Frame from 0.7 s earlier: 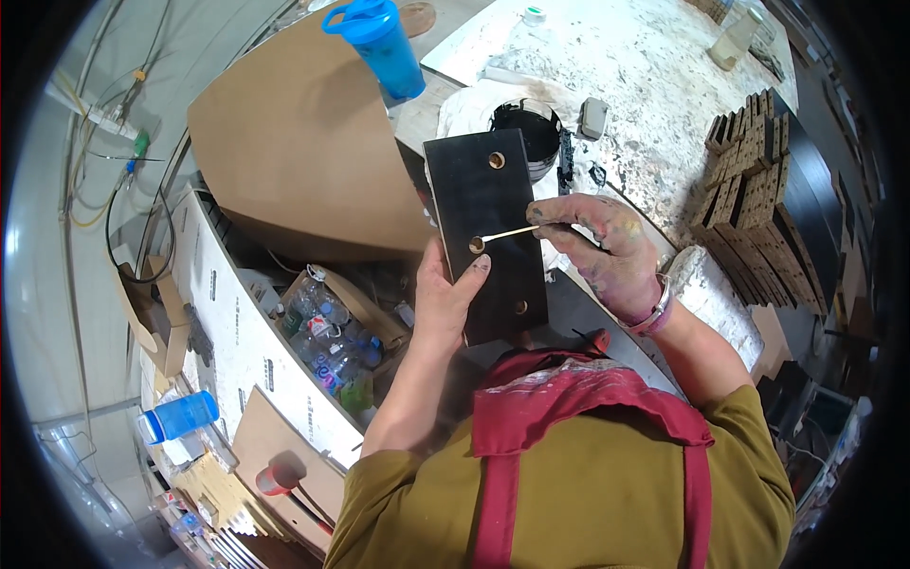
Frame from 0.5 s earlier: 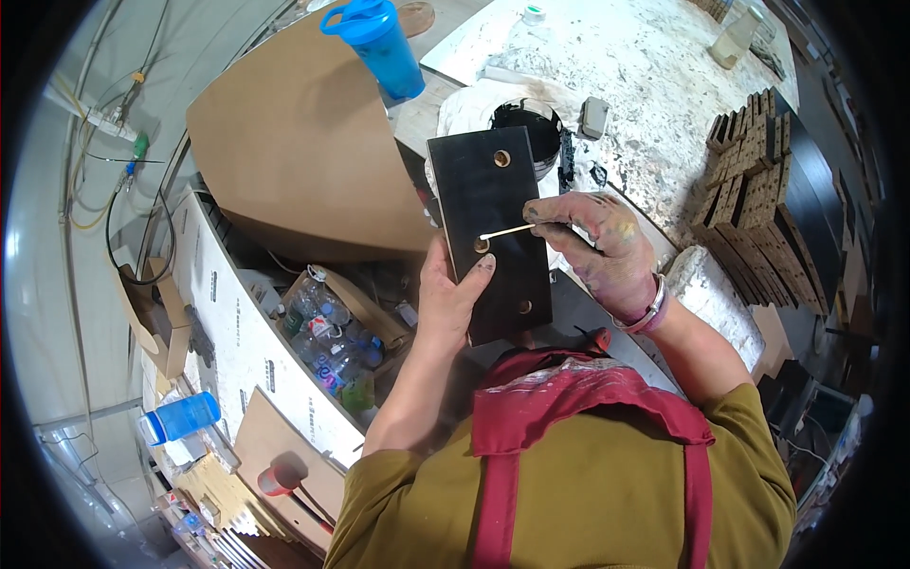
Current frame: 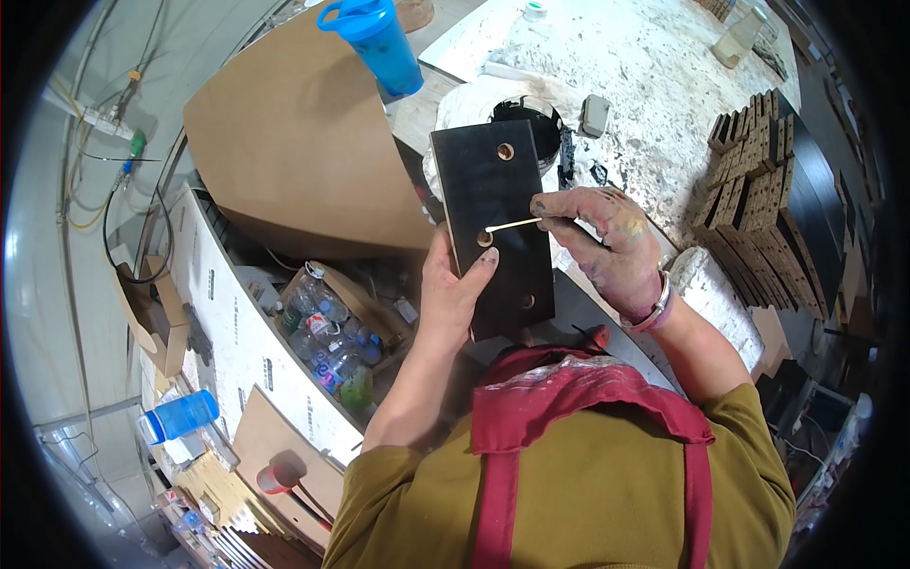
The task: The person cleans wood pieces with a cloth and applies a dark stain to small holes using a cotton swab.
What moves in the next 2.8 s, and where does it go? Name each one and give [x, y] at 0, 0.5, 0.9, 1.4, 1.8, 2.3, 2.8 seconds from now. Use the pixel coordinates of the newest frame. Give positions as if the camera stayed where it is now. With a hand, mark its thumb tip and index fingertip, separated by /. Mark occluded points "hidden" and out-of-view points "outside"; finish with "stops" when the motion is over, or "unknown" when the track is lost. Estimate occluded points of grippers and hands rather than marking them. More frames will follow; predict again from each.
black wood panel with three holes: [495, 228] [472, 221] [446, 216] [394, 220] [402, 232] [395, 242] [397, 240]
cotton swab: [515, 223] [615, 176] [601, 207] [610, 183] [606, 168] hidden hidden
left hand: [495, 253]/[478, 216] [471, 241]/[457, 211] [437, 227]/[425, 205] [398, 228]/[387, 219] [395, 243]/[396, 230] [388, 254]/[387, 239] [392, 252]/[385, 236]
right hand: [553, 229]/[546, 210] [636, 186]/[628, 166] [631, 210]/[619, 196] [629, 187]/[623, 181] [615, 160]/[612, 161] [615, 145]/[611, 145] [603, 160]/[603, 163]

